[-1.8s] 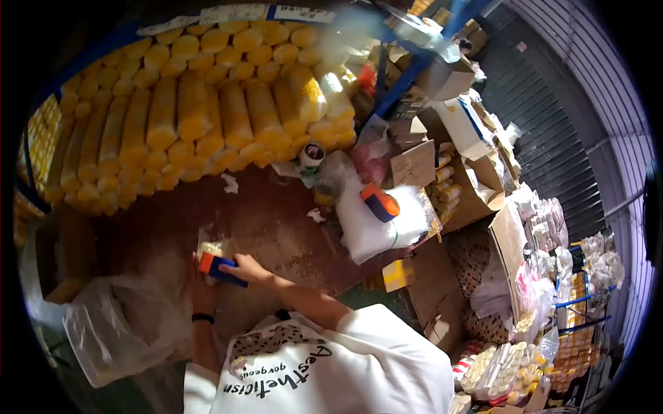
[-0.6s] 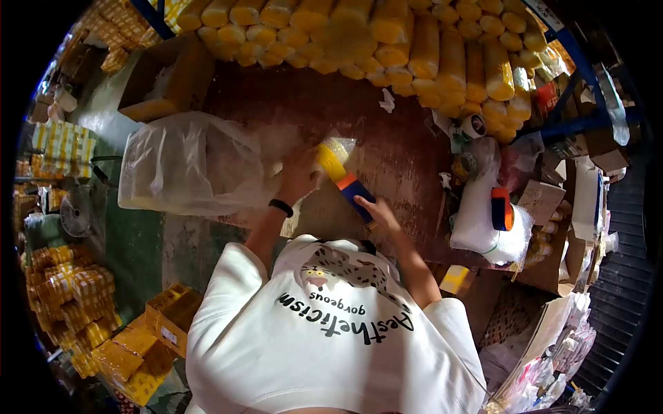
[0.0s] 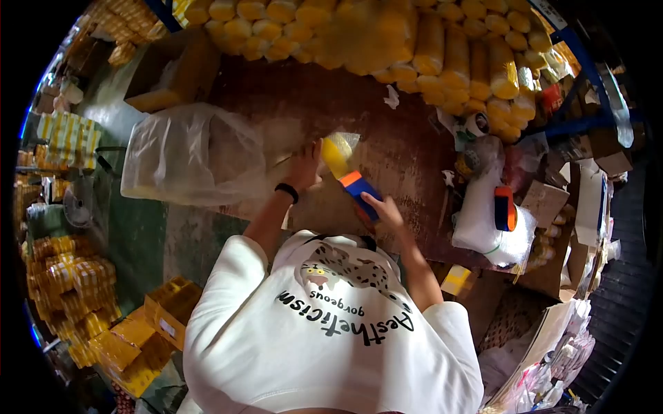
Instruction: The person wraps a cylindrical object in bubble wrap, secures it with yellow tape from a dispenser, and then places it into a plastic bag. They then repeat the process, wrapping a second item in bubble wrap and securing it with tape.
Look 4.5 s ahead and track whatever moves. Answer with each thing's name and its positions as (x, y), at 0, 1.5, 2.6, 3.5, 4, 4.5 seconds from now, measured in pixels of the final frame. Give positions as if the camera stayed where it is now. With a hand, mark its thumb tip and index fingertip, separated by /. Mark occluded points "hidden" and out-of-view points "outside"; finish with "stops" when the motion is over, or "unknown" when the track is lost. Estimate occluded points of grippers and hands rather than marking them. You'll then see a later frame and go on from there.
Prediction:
blue and orange tape dispenser: (360, 193) (352, 188) (351, 184) (402, 227) (378, 240) (356, 211)
bubble-wrapped cylinder: (325, 160) (320, 159) (319, 157) (328, 192) (342, 182) (342, 182)
left hand: (318, 175)/(319, 140) (310, 180)/(311, 146) (318, 178)/(312, 142) (314, 216)/(320, 179) (350, 228)/(355, 221) (327, 145)/(326, 144)
right hand: (363, 195)/(367, 205) (351, 191)/(361, 203) (348, 175)/(353, 189) (397, 246)/(412, 230) (375, 263)/(389, 244) (363, 224)/(371, 223)

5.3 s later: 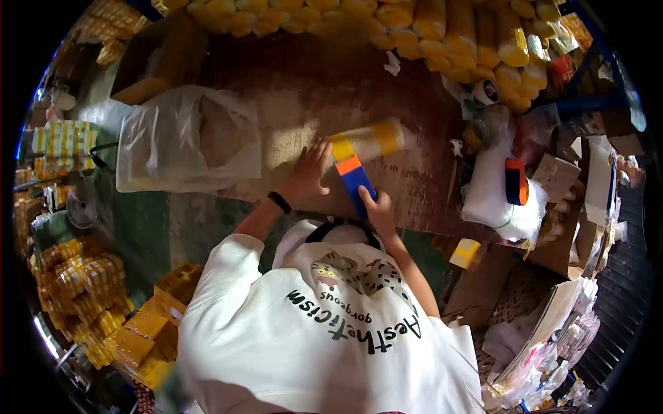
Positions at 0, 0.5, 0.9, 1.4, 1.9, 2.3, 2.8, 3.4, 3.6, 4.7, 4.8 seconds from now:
blue and orange tape dispenser: (355, 182) (358, 181) (355, 158) (352, 166) (349, 154) (355, 167) (357, 167) (361, 176) (346, 152) (415, 191) (415, 192)
bubble-wrapped cylinder: (347, 147) (346, 137) (341, 128) (332, 123) (335, 123) (331, 123) (335, 133) (330, 121) (326, 121) (328, 115) (326, 120)
left hand: (320, 170)/(329, 141) (324, 160)/(320, 134) (322, 161)/(317, 121) (319, 152)/(311, 117) (324, 167)/(316, 129) (317, 151)/(305, 119) (320, 166)/(314, 130) (317, 151)/(314, 115) (316, 152)/(308, 112) (325, 139)/(313, 103) (331, 137)/(321, 107)
right hand: (361, 188)/(369, 195) (362, 187)/(371, 195) (361, 155)/(370, 169) (356, 171)/(369, 182) (353, 156)/(368, 166) (357, 169)/(368, 176) (358, 167)/(374, 179) (363, 175)/(376, 188) (347, 148)/(363, 158) (423, 188)/(429, 192) (422, 192)/(429, 193)

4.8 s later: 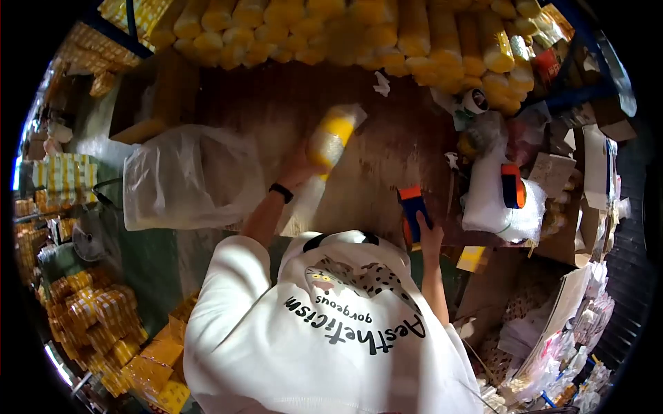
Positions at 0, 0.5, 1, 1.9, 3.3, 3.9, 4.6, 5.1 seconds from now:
blue and orange tape dispenser: (414, 212) (411, 196) (408, 196) (410, 222) (410, 222) (410, 188) (383, 222) (368, 222)
bubble-wrapped cylinder: (323, 153) (302, 237) (333, 240) (350, 221) (351, 232) (357, 233) (337, 306) (337, 306)
left hand: (330, 168)/(317, 139) (306, 229)/(318, 218) (329, 217)/(353, 204) (346, 204)/(329, 183) (361, 214)/(363, 198) (358, 233)/(366, 228) (327, 217)/(323, 190) (342, 195)/(339, 190)
right hand: (421, 212)/(428, 210) (412, 203)/(419, 208) (406, 206)/(416, 205) (363, 200)/(377, 183) (370, 217)/(376, 212) (401, 203)/(414, 191) (384, 247)/(383, 223) (371, 250)/(373, 226)

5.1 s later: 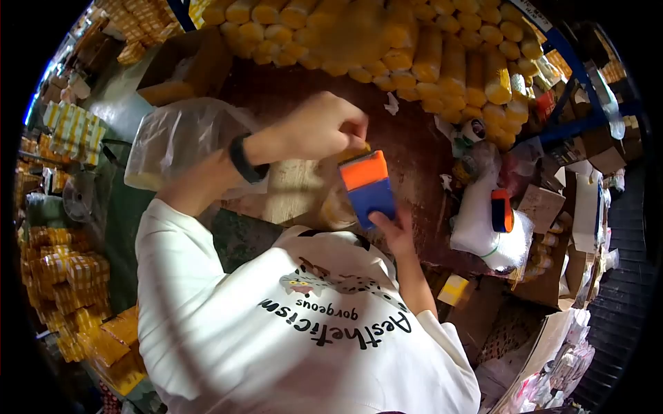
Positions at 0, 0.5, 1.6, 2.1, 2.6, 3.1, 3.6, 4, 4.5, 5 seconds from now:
blue and orange tape dispenser: (369, 188) (359, 189) (416, 159) (412, 188) stops
bubble-wrapped cylinder: (339, 207) (339, 207) (365, 218) (360, 225) (358, 220) (358, 206) (353, 193) (356, 196) (352, 193) (350, 194)
strip of yellow tape: hidden hidden (374, 183) (374, 204) (394, 196) (490, 176) (392, 161) (407, 156) (413, 212) (369, 224)
left hand: (355, 143)/(353, 140) (334, 141)/(330, 138) (367, 230)/(365, 197) (356, 228)/(361, 215) (359, 229)/(359, 199) (357, 208)/(347, 178) (348, 190)/(351, 176) (356, 213)/(358, 195) stops
right hand: (367, 216)/(371, 199) (354, 194)/(357, 184) (399, 165)/(404, 163) (396, 198)/(406, 166) (426, 196)/(425, 190) (460, 209)/(492, 197) (345, 196)/(390, 168) (355, 197)/(398, 158) (412, 210)/(409, 201) (372, 211)/(372, 204)

